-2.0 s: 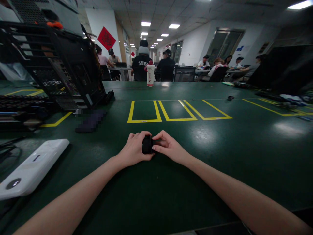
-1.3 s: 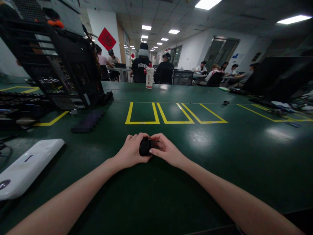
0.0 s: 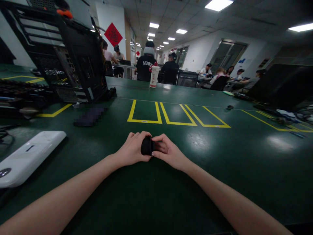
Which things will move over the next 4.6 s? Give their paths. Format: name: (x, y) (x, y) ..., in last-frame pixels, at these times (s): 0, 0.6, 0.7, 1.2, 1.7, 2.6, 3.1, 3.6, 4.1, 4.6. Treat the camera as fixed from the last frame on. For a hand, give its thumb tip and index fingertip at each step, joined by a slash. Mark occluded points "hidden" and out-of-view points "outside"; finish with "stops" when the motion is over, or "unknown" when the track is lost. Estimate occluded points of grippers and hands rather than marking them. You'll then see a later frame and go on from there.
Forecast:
right hand: (158, 155)/(157, 142) (158, 156)/(158, 142) (158, 152)/(159, 143) (158, 156)/(159, 142) (158, 151)/(156, 141) (158, 150)/(158, 143) (158, 154)/(157, 144) (158, 155)/(158, 142) (158, 152)/(157, 141) (155, 149)/(154, 142)

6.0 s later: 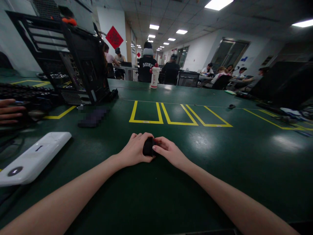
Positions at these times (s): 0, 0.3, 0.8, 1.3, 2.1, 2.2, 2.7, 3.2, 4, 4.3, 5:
right hand: (158, 148)/(157, 142) (159, 155)/(158, 144) (159, 150)/(157, 144) (159, 148)/(158, 143) (158, 148)/(156, 142) (159, 148)/(156, 142) (159, 149)/(159, 143) (158, 153)/(158, 144) (158, 153)/(158, 143) (158, 148)/(157, 141) (159, 150)/(157, 142)

